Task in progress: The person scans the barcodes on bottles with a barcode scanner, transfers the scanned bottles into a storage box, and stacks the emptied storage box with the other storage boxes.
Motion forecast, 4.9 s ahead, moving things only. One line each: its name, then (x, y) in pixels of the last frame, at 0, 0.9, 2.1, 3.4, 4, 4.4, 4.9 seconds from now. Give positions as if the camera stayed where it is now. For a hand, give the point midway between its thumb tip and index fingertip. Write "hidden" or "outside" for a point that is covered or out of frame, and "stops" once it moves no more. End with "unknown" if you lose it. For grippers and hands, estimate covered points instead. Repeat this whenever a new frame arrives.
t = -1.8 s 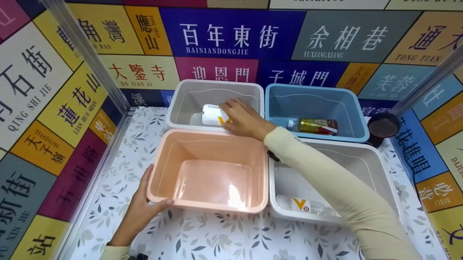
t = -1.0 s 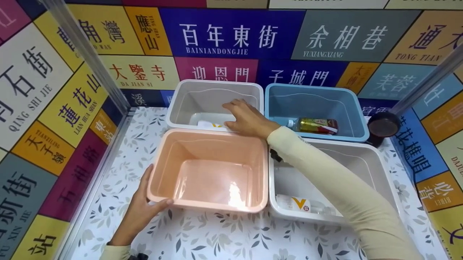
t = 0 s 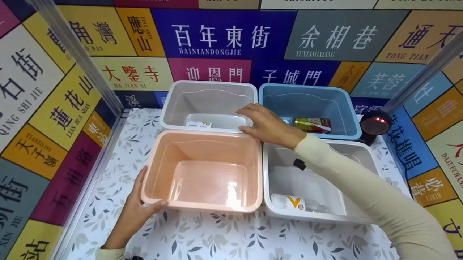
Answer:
right hand: (242, 117) (259, 128) (278, 153) (283, 180) (287, 187) (289, 193) (292, 199)

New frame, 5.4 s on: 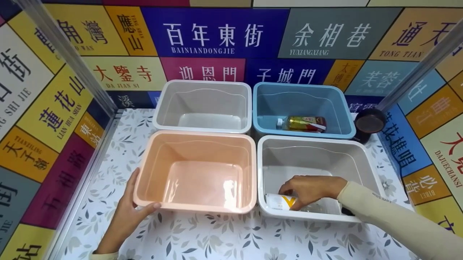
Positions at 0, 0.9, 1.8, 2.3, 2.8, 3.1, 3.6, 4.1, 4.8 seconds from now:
clear bottle with white label and orange V: (290, 202) (292, 199) (295, 185) (300, 172) (304, 165) (308, 161) (313, 156) (318, 151) (336, 141)
right hand: (289, 204) (291, 197) (294, 183) (298, 168) (303, 162) (307, 158) (314, 152) (321, 147) (339, 136)

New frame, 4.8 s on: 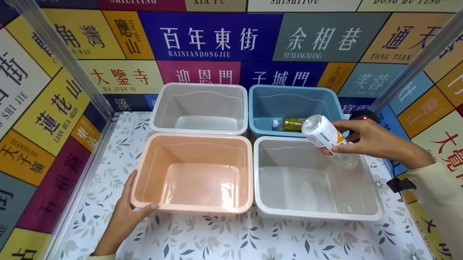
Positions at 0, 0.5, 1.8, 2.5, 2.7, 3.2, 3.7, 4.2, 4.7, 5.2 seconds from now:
clear bottle with white label and orange V: (329, 141) (341, 133) (372, 135) (376, 141) (376, 142) (374, 144) (371, 146) stops
right hand: (332, 136) (345, 127) (375, 128) (380, 134) (380, 136) (380, 139) (376, 140) stops

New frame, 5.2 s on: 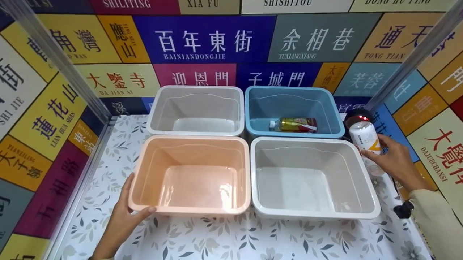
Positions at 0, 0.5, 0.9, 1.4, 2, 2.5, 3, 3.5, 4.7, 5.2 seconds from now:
clear bottle with white label and orange V: (367, 147) (367, 145) (371, 139) (372, 134) (368, 128) (364, 123) (358, 122) (352, 121) (334, 119) (325, 120)
right hand: (369, 140) (369, 138) (373, 133) (374, 128) (373, 123) (369, 121) (364, 121) (358, 119) (339, 119) (329, 119)

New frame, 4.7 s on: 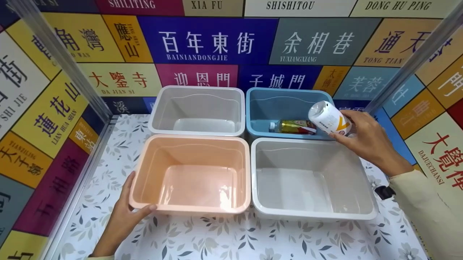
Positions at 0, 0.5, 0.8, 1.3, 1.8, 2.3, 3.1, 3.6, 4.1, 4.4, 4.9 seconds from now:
clear bottle with white label and orange V: (333, 121) (325, 122) (316, 121) (308, 120) (299, 120) (289, 120) (274, 123) (266, 124) (260, 124) (258, 123) (255, 122)
right hand: (339, 122) (328, 121) (320, 121) (313, 119) (303, 118) (294, 118) (277, 120) (269, 122) (264, 121) (261, 120) (259, 119)

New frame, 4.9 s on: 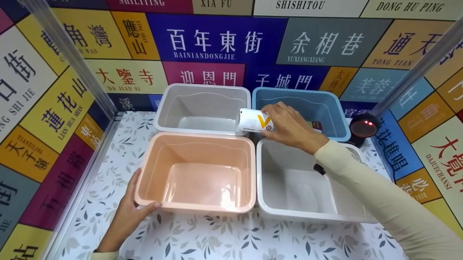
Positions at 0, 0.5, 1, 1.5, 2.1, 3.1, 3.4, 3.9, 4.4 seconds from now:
clear bottle with white label and orange V: (261, 121) (256, 121) (250, 120) (245, 118) (238, 119) (227, 119) (225, 118) (219, 119) (215, 120)
right hand: (266, 119) (261, 118) (255, 116) (249, 115) (242, 115) (232, 115) (229, 115) (225, 115) (220, 116)

